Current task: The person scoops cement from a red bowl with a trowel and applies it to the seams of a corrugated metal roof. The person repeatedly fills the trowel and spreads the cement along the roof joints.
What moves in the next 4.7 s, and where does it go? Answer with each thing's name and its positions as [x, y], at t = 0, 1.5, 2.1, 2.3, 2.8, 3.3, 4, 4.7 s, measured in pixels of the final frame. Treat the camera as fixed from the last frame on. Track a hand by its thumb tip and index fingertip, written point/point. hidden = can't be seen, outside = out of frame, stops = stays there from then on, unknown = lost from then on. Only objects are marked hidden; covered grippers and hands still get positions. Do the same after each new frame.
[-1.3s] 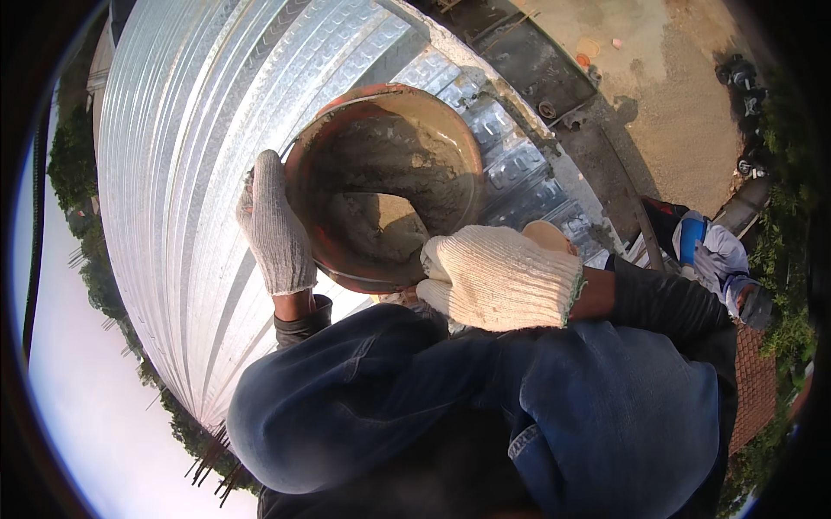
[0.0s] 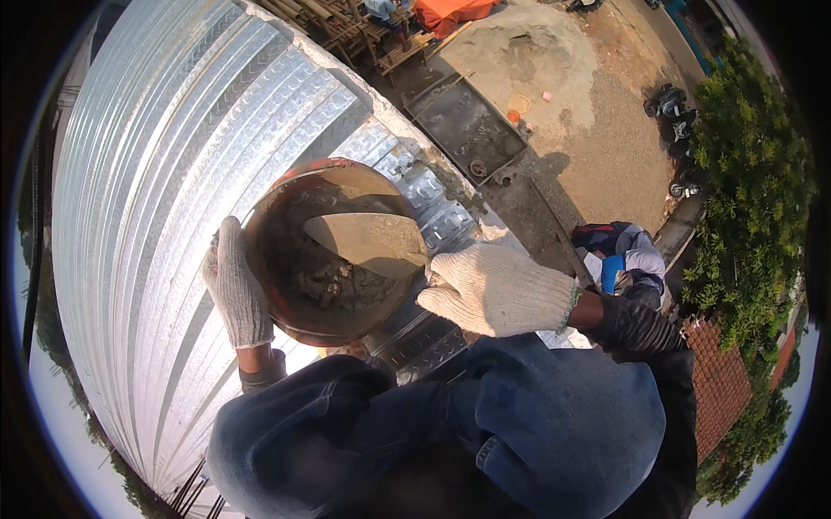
red cement bucket: [335, 253] [308, 260] [306, 254] [308, 253] [299, 254] [298, 256] [305, 252] [328, 247]
metal trowel with wooden handle: [374, 243] [462, 194] [450, 202] [460, 203] [477, 176] [461, 212] [499, 233] [508, 240]
left hand: [223, 227]/[246, 233] [199, 239]/[222, 247] [199, 226]/[221, 232] [200, 219]/[220, 228] [199, 218]/[218, 243] [195, 223]/[215, 244] [200, 210]/[221, 232] [225, 199]/[245, 211]
right hand: [424, 302]/[442, 287] [504, 261]/[516, 258] [478, 283]/[480, 269] [483, 286]/[489, 266] [498, 247]/[497, 224] [487, 277]/[489, 264] [517, 294]/[521, 287] [572, 291]/[577, 280]

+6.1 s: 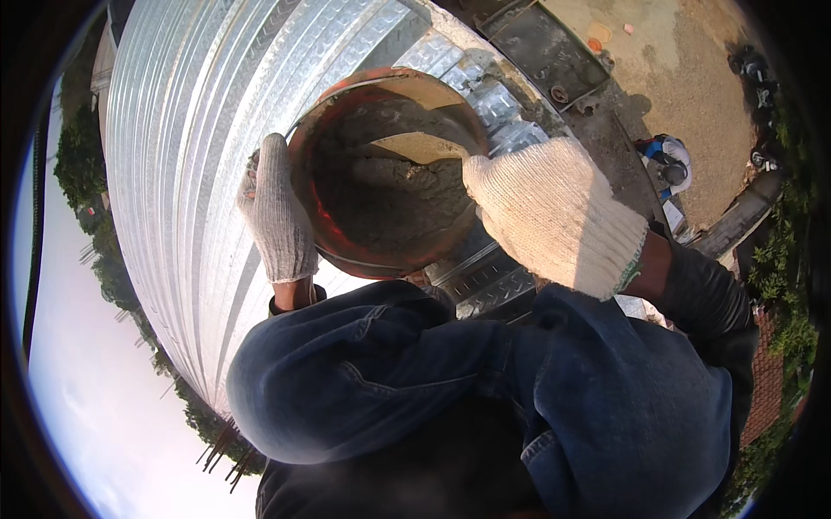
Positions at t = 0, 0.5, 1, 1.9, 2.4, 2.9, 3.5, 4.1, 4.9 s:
red cement bucket: [388, 173] [385, 173] [376, 169] [391, 173] [382, 172] [378, 166] [370, 175] stops
metal trowel with wooden handle: [422, 148] [395, 208] [376, 126] [408, 206] [374, 215] [407, 205] [541, 95] [555, 148] [496, 64]
left hand: [272, 141]/[294, 147] [268, 147]/[291, 149] [269, 145]/[287, 141] [277, 150]/[298, 150] [269, 145]/[296, 151] [262, 149]/[286, 148] [255, 160]/[276, 169] [257, 152]/[282, 163] [253, 161]/[279, 166]
right hand: [487, 215]/[478, 186] [451, 268]/[454, 247] [452, 190]/[439, 159] [483, 262]/[477, 252] [456, 280]/[456, 261] [510, 263]/[478, 231] [567, 168]/[579, 157] [581, 226]/[586, 214] [565, 64]/[563, 61]

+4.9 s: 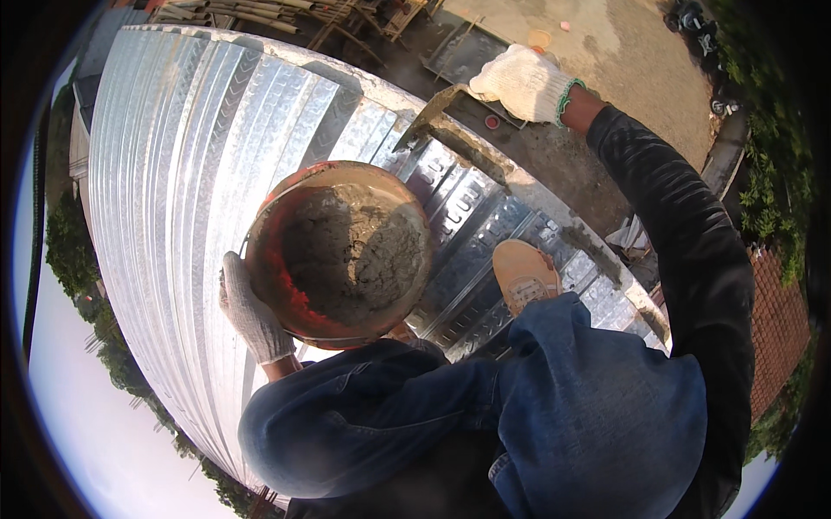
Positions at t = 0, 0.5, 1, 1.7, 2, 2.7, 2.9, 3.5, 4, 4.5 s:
red cement bucket: [339, 254] [336, 255] [329, 254] [332, 255] [335, 254] [338, 252] [340, 252] [354, 251] [363, 252] [352, 248]
metal trowel with wooden handle: [431, 114] [486, 128] [518, 200] [489, 139] [486, 149] [490, 161] [509, 168] [417, 244] [376, 284] [376, 295]
left hand: [229, 258]/[253, 259] [227, 261]/[252, 265] [222, 255]/[249, 263] [224, 254]/[247, 253] [226, 251]/[249, 252] [228, 246]/[247, 245] [229, 243]/[249, 246] [250, 231]/[272, 235] [257, 236]/[279, 241] [241, 238]/[265, 238]
right hand: [497, 95]/[493, 92] [554, 160]/[548, 148] [553, 264]/[557, 247] [536, 212]/[532, 182] [524, 213]/[519, 182] [539, 211]/[534, 195] [564, 223]/[563, 203] [501, 305]/[507, 278] [438, 330]/[446, 321] [484, 343]/[440, 322]

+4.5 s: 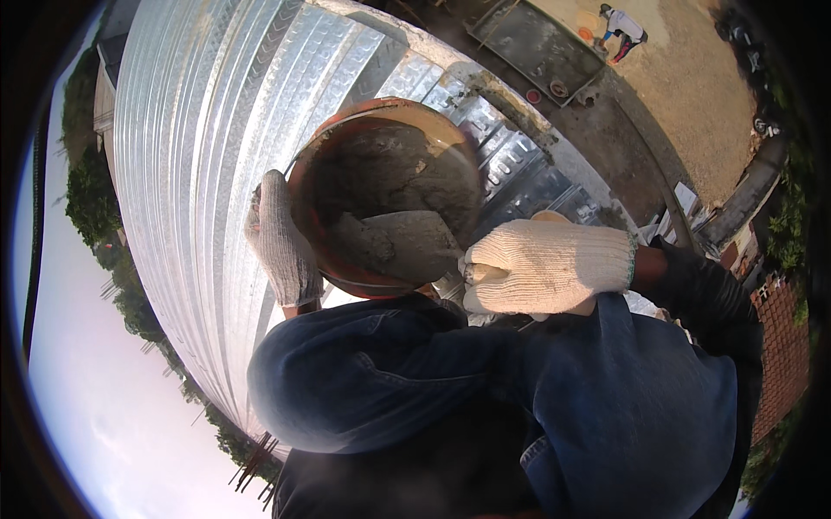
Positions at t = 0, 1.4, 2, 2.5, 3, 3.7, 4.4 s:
metal trowel with wooden handle: [405, 244] [537, 146] [507, 174] [503, 170] stops
left hand: [270, 177]/[295, 179] [260, 182]/[283, 199] [258, 183]/[283, 190] stops
right hand: [511, 306]/[468, 280] [570, 227]/[575, 205] [549, 251]/[552, 234] [534, 245]/[540, 233] stops

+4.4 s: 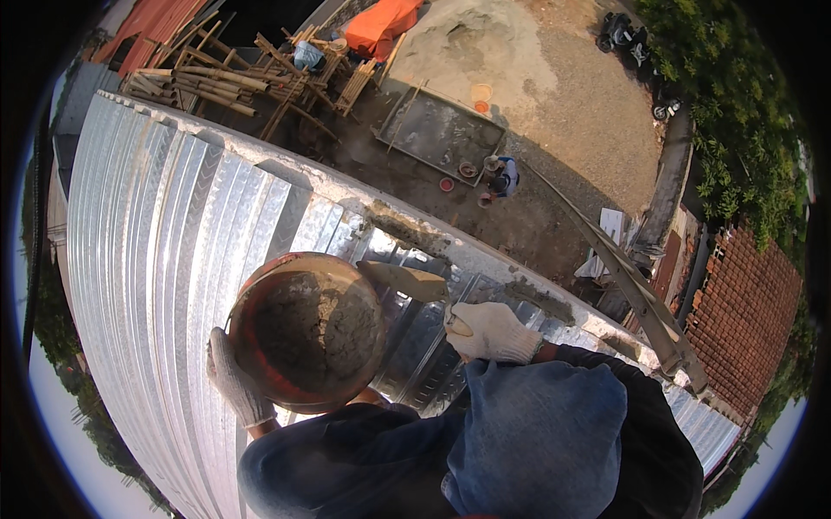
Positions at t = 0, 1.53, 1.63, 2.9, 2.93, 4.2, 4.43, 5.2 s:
red cement bucket: [308, 332] [277, 315] [271, 319] [275, 353] [276, 353] [280, 342] stops
metal trowel with wooden handle: [409, 282] [393, 279] [392, 282] [403, 301] [402, 302] [401, 294] stops
left hand: [214, 331]/[234, 336] [358, 252]/[355, 251] [355, 256]/[352, 256] [221, 351]/[239, 353] [221, 351]/[239, 352] [222, 346]/[237, 347] stops
right hand: [451, 336]/[457, 325] [427, 325]/[434, 321] [428, 331]/[435, 323] [449, 345]/[454, 335] [449, 346]/[454, 336] [447, 342]/[450, 325] stops

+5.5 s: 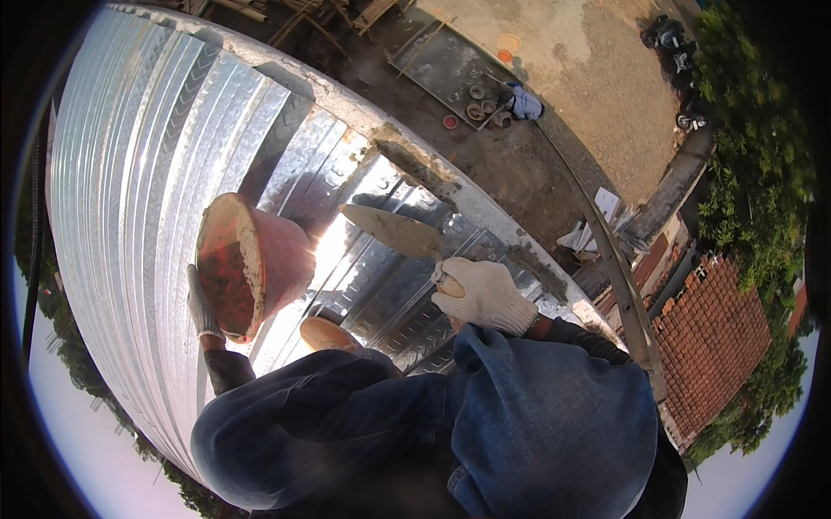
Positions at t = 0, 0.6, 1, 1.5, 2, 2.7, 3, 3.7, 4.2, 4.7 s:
metal trowel with wooden handle: [397, 232] [398, 232] [397, 233] [397, 232] [396, 232] [396, 233] [395, 232] [395, 232] [397, 232] [373, 184]

